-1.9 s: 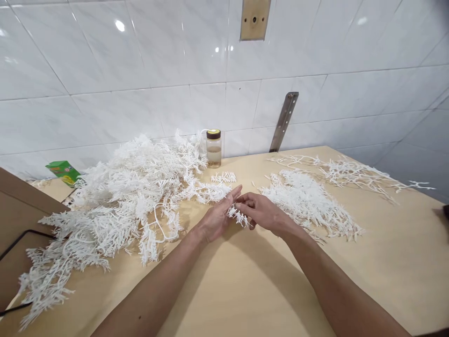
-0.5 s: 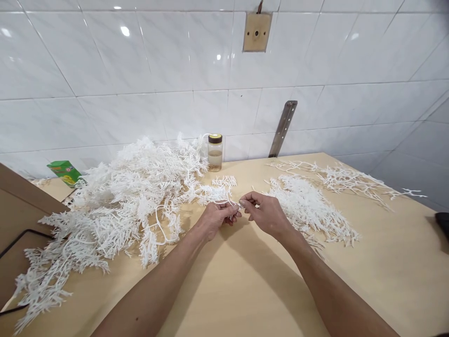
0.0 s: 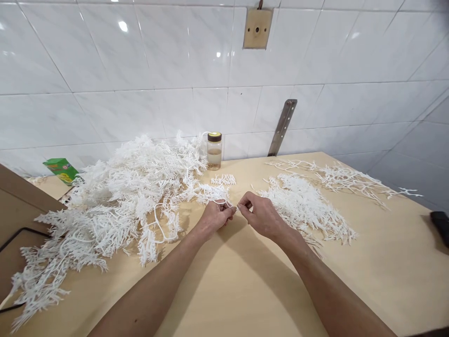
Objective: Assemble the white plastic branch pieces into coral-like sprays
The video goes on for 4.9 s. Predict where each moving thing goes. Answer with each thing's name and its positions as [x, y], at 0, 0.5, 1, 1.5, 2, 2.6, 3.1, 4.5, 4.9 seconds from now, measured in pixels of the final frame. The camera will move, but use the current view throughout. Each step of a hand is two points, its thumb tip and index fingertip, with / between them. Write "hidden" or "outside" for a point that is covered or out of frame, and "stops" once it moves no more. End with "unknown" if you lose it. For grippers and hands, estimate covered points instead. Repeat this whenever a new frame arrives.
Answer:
left hand: [240, 209]/[232, 217] [238, 207]/[231, 217] [235, 201]/[231, 211] [235, 201]/[231, 208] [237, 203]/[232, 210] [235, 204]/[231, 211] [234, 205]/[228, 213] [234, 200]/[229, 208] [233, 196]/[236, 198]
right hand: [243, 206]/[244, 211] [258, 200]/[254, 200] [238, 207]/[234, 206] [239, 202]/[236, 203] [239, 202]/[237, 206] [238, 203]/[233, 206] [237, 204]/[233, 206] [233, 213]/[235, 218] [280, 188]/[279, 182]

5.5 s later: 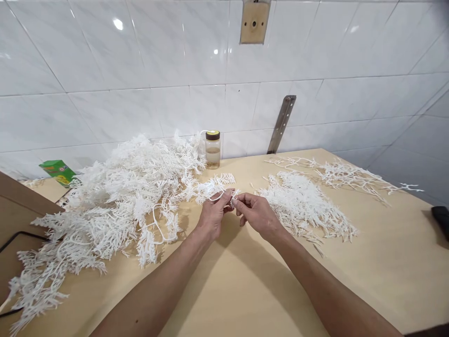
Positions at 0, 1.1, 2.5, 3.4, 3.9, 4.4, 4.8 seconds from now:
left hand: [232, 191]/[234, 194] [228, 197]/[224, 205] [230, 197]/[224, 206] [239, 203]/[243, 206] [233, 195]/[229, 202] unknown
right hand: [232, 201]/[232, 205] [244, 202]/[245, 204] [232, 208]/[233, 211] [246, 205]/[247, 206] [242, 207]/[241, 208] [232, 201]/[234, 211] [244, 198]/[249, 209]

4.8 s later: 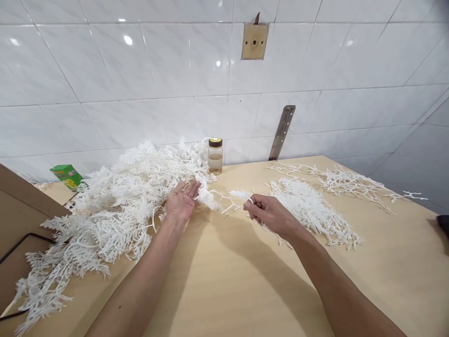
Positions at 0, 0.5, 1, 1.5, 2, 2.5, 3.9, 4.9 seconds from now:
white plastic branch spray: [226, 200] [224, 201] [249, 210] [296, 206] [277, 207] [240, 196] [235, 212] [238, 226]
left hand: [187, 181]/[190, 180] [209, 190]/[207, 191] [227, 208]/[226, 205] [272, 230]/[255, 203] [232, 193]/[245, 201] [241, 203]/[240, 213] [234, 218]/[236, 221] [247, 224]/[241, 228]
right hand: [246, 204]/[251, 215] [244, 201]/[247, 214] [263, 185]/[259, 192] [319, 169]/[310, 172] [299, 177]/[290, 185] [247, 202]/[243, 206] [254, 211]/[255, 221] [248, 219]/[245, 224]

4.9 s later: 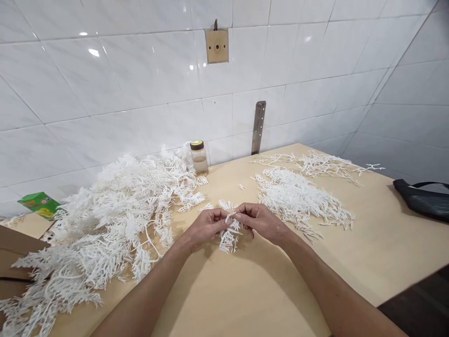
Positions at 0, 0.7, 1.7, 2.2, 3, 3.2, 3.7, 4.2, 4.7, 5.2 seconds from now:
white plastic branch spray: [228, 225] [227, 223] [229, 221] [225, 222] [223, 220] [226, 222] [224, 215] stops
left hand: [235, 222]/[232, 225] [236, 222]/[227, 223] [230, 216]/[232, 219] [227, 214]/[226, 215] [224, 211]/[223, 215] [225, 213]/[224, 217] [221, 217]/[222, 223] [223, 214]/[221, 221] [222, 214]/[222, 220] [222, 217]/[222, 223]
right hand: [236, 216]/[235, 221] [235, 215]/[235, 213] [235, 214]/[233, 215] [236, 207]/[233, 210] [231, 207]/[229, 210] [232, 208]/[227, 210] [233, 206]/[230, 211] [252, 192]/[249, 190] [228, 213]/[226, 216] [233, 213]/[231, 216]

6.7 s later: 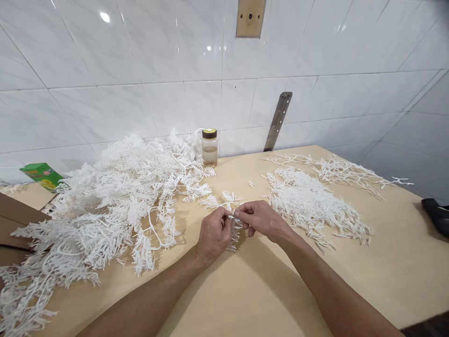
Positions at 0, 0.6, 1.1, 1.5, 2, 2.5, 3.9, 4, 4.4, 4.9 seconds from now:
left hand: [228, 220]/[232, 221] [230, 217]/[231, 217] [230, 217]/[232, 214] [227, 215]/[231, 214] [226, 212]/[230, 213] [227, 210]/[226, 214] [227, 215]/[231, 215] [227, 212]/[228, 212] [225, 209]/[227, 208] [229, 208]/[228, 208]
right hand: [236, 215]/[237, 222] [274, 191]/[271, 186] [236, 216]/[234, 220] [240, 216]/[237, 221] [237, 213]/[234, 218] [235, 213]/[233, 218] [241, 211]/[237, 214] [244, 205]/[240, 207] [258, 193]/[257, 197] [237, 210]/[233, 215]

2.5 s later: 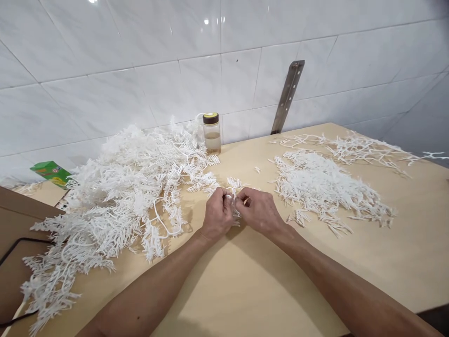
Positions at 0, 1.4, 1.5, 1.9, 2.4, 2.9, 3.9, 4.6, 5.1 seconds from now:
left hand: [232, 197]/[231, 201] [233, 202]/[236, 202] [232, 198]/[233, 199] [230, 196]/[232, 195] [234, 195]/[233, 195] [231, 199]/[235, 200] [240, 193]/[233, 200] [242, 195]/[235, 205] [242, 199]/[232, 208]
right hand: [240, 200]/[239, 205] [246, 198]/[243, 201] [250, 191]/[246, 193] [265, 177]/[263, 182] [242, 196]/[239, 201] [267, 182]/[263, 185] [242, 194]/[237, 197] [240, 195]/[241, 204] [244, 196]/[242, 204]

